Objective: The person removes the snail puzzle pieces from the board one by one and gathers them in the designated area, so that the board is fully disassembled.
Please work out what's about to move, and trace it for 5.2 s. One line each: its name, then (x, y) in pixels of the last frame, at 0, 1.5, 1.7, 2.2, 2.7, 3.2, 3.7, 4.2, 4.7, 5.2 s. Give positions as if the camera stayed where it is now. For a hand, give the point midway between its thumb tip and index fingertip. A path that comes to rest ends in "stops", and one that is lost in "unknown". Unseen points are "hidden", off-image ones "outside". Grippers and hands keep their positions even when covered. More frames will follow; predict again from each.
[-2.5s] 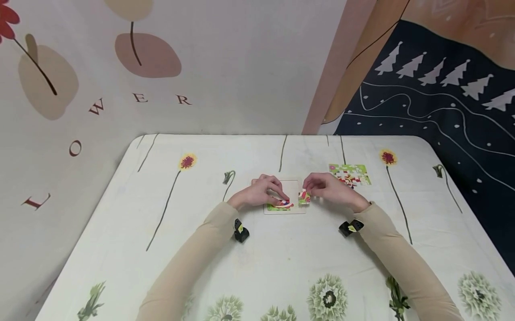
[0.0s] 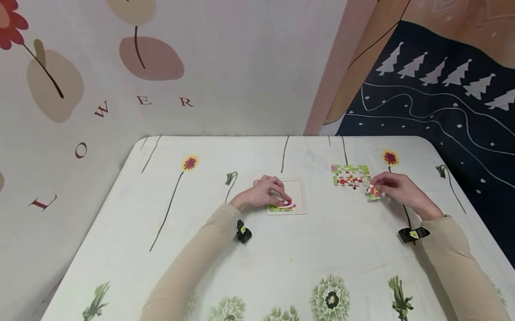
left hand: (279, 203) (277, 203) (273, 202) (268, 202) stops
right hand: (367, 185) (361, 185) (354, 184) (337, 185) (323, 184) (315, 188) (300, 193) (289, 198) (286, 203) (285, 203)

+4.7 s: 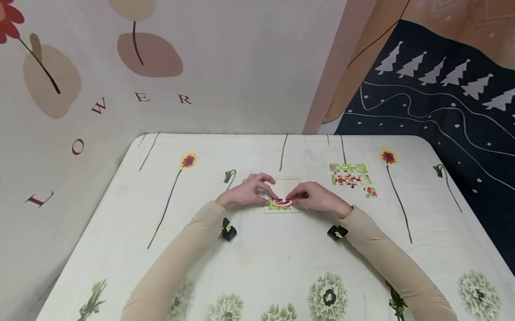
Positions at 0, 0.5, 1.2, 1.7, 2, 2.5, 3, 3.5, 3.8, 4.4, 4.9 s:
striped snail shell puzzle piece: (284, 204) (284, 204) (284, 204) (292, 203) (299, 202) (312, 200) (326, 196) (340, 194) (347, 194) (354, 194) (355, 193)
right hand: (284, 201) (283, 202) (283, 200) (291, 197) (299, 196) (312, 194) (325, 191) (339, 189) (346, 188) (352, 189) (352, 190)

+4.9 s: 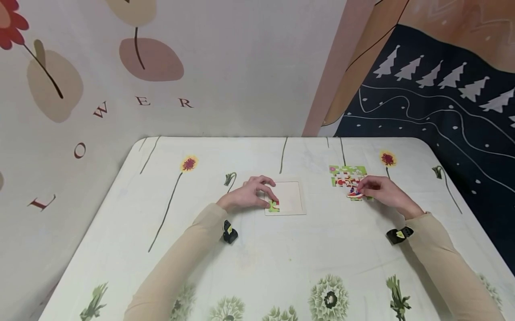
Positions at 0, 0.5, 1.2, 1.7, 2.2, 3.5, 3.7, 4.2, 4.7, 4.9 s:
left hand: (266, 205) (266, 205) (263, 193) stops
right hand: (352, 191) (352, 190) (325, 190) (305, 193) (289, 196) (269, 201) (269, 201) (270, 200) (272, 198) (277, 196)

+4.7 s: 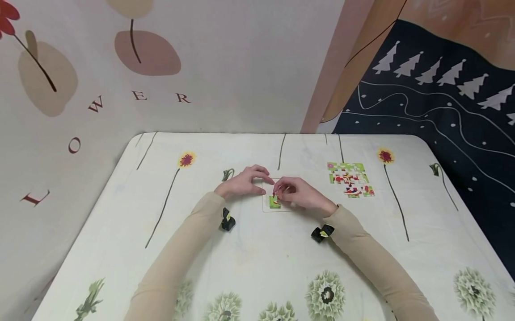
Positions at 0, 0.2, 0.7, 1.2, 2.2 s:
green and yellow corner puzzle piece: (275, 202) (279, 201) (296, 194) (313, 191) hidden
right hand: (270, 195) (275, 193) (293, 187) (310, 185) unknown

